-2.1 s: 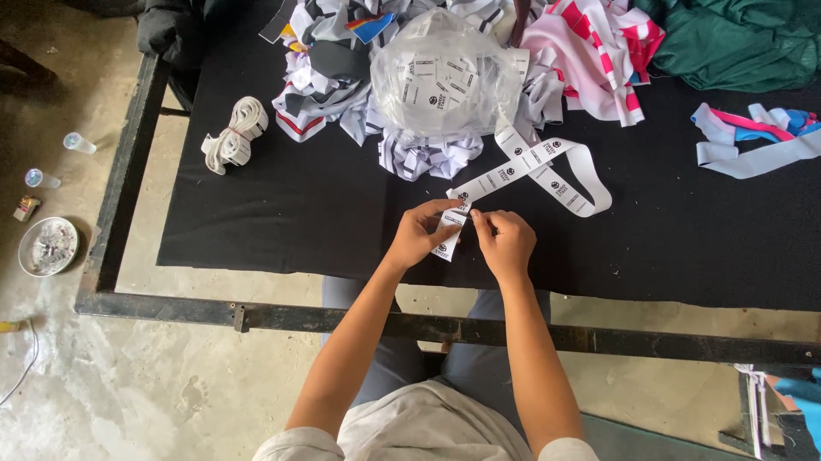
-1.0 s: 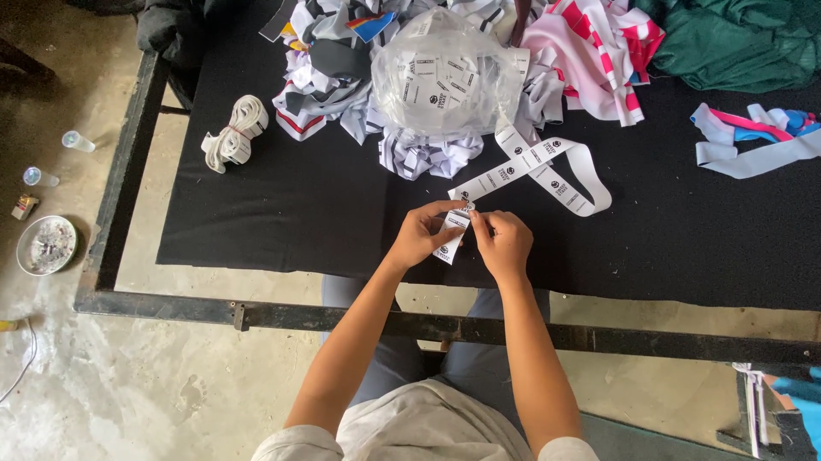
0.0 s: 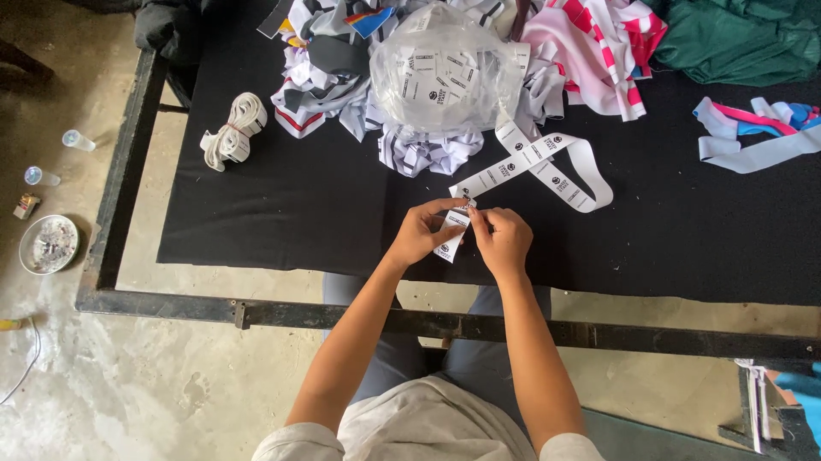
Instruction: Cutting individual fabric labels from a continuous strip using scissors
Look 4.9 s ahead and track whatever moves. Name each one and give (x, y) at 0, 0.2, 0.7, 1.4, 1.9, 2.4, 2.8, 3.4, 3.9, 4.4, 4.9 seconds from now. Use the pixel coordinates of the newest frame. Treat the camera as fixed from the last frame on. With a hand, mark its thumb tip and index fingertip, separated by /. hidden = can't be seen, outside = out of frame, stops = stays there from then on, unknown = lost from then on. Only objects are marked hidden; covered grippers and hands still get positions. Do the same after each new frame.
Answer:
white printed label strip: (530, 155) (529, 155) (527, 156) (527, 156) (537, 148) (534, 150) (527, 158) (528, 166) (525, 168) (538, 179) (535, 176)
small thread snips: (478, 214) (479, 214) (491, 215) (494, 205) (497, 89) (495, 81) (492, 215) (470, 238) (485, 234) (488, 224) (493, 227)
single white fabric label: (450, 237) (450, 236) (447, 230) (459, 216) (474, 75) hidden hidden hidden hidden hidden hidden
left hand: (462, 230)/(466, 201) (462, 229)/(464, 199) (453, 224)/(452, 193) (460, 219)/(453, 203) (464, 229)/(465, 219) (462, 231)/(466, 219) (453, 219)/(456, 208) (454, 227)/(459, 221) (457, 231)/(451, 227) (457, 226)/(457, 225) (462, 229)/(462, 226)
right hand: (470, 207)/(478, 223) (474, 206)/(478, 225) (476, 211)/(479, 214) (475, 205)/(476, 207) (482, 82)/(486, 89) (470, 94)/(480, 94) (477, 202)/(479, 207) (459, 227)/(462, 224) (470, 227)/(471, 230) (469, 223)/(470, 224) (474, 228)/(473, 229)

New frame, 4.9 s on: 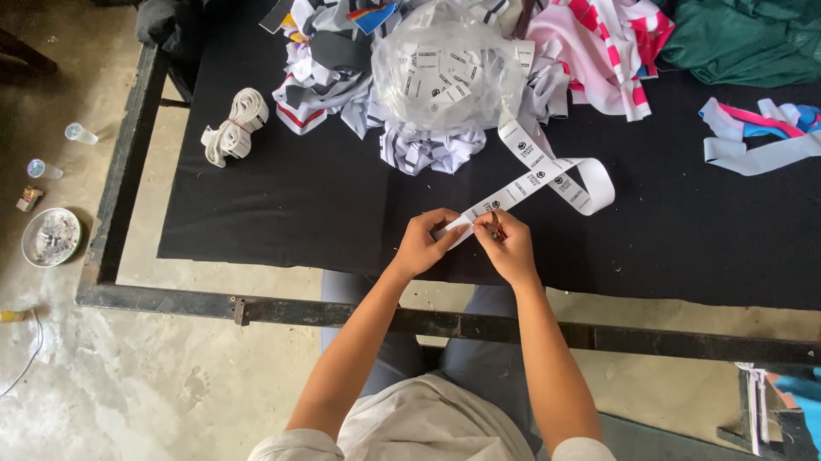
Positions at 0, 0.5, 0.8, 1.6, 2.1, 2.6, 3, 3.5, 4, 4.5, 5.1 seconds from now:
small thread snips: (495, 227) (485, 216) (474, 218) (467, 221) (466, 220) (470, 221) (475, 215) (484, 227) (483, 229) (487, 225) (482, 221)
left hand: (463, 228)/(463, 225) (453, 218)/(456, 217) (452, 217)/(456, 217) (451, 215)/(457, 216) (451, 214)/(457, 216) (451, 214)/(457, 215) (450, 214)/(456, 216) (457, 219)/(461, 217) (452, 221)/(456, 223) (443, 216)/(447, 223) (449, 219)/(455, 219)
right hand: (476, 227)/(475, 228) (477, 224)/(478, 207) (475, 224)/(469, 212) (465, 226)/(462, 215) (465, 224)/(462, 216) (464, 224)/(460, 216) (478, 220)/(468, 216) (461, 228)/(466, 221) (463, 228)/(464, 223) (469, 224)/(473, 222) (467, 225)/(471, 221)

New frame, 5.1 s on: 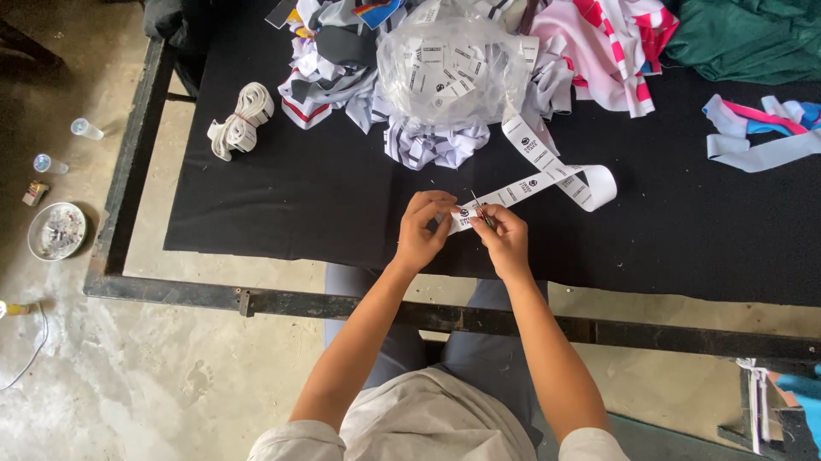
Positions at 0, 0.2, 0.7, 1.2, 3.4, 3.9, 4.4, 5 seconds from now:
white printed label strip: (541, 182) (542, 181) (548, 181) (551, 180) (552, 181) (560, 173) (562, 171) (535, 154)
small thread snips: (485, 215) (491, 213) (473, 221) (486, 206) hidden hidden (531, 248) (482, 231)
left hand: (452, 212)/(459, 212) (451, 205)/(451, 198) (457, 211)/(456, 193) (448, 202)/(458, 187) (457, 223)/(464, 206) (461, 221)/(467, 204) (458, 215)/(461, 198) (446, 199)/(444, 182)
right hand: (470, 219)/(474, 215) (477, 218)/(479, 215) (464, 225)/(467, 216) (479, 203)/(470, 194) unknown

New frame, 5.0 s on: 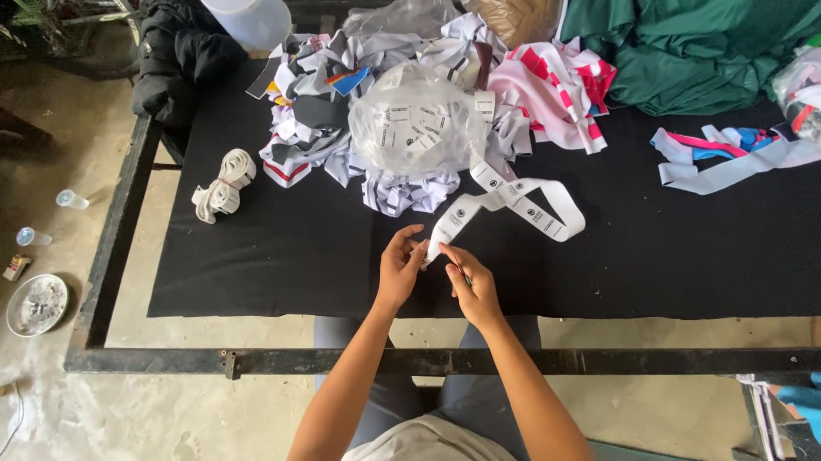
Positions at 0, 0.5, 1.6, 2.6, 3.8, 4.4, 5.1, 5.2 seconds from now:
white printed label strip: (504, 196) (507, 202) (506, 209) (498, 223) (521, 219) (523, 224) stops
small thread snips: (463, 271) (490, 260) (479, 255) (541, 254) (456, 281) (469, 276) (477, 267) (477, 267)
left hand: (426, 244)/(423, 228) (437, 257)/(435, 238) (450, 265)/(451, 252) (388, 228)/(392, 239) (447, 261)/(444, 254) (442, 258)/(434, 254) (430, 245)/(422, 235) (429, 244)/(421, 235)
right hand: (450, 265)/(441, 244) (472, 254)/(465, 230) (458, 254)/(450, 233) (525, 244)/(525, 228) (437, 271)/(443, 243) (451, 264)/(454, 248) (461, 256)/(465, 252) (461, 257)/(465, 252)

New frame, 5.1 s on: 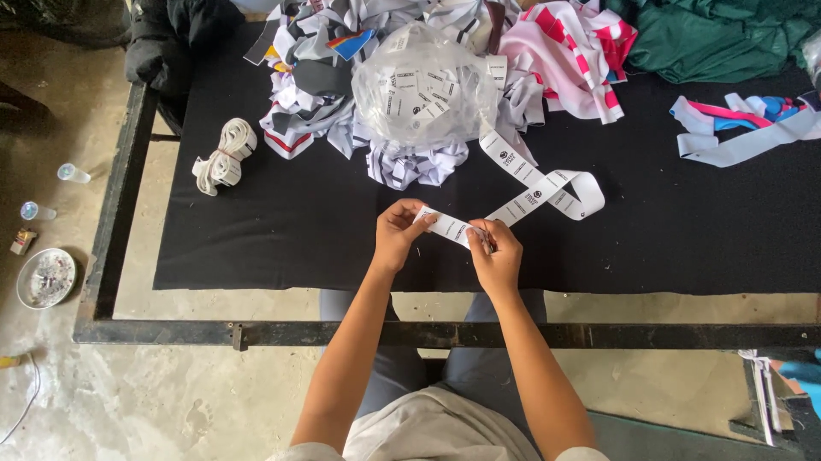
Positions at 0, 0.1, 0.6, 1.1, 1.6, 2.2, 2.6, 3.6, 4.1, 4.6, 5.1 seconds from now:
small thread snips: (485, 239) (485, 240) (465, 253) (477, 232) (470, 229) (463, 231) stops
left hand: (436, 217)/(428, 207) (435, 216)/(427, 207) (423, 208)/(423, 205) (438, 215)/(443, 216) (446, 225)/(450, 225) (448, 229)/(452, 228) stops
right hand: (469, 229)/(472, 224) (469, 229)/(472, 225) (447, 249)/(448, 244) (457, 235)/(466, 218) (474, 229)/(462, 220) (468, 230)/(464, 248) (467, 228)/(465, 249) (470, 232)/(461, 237) stops

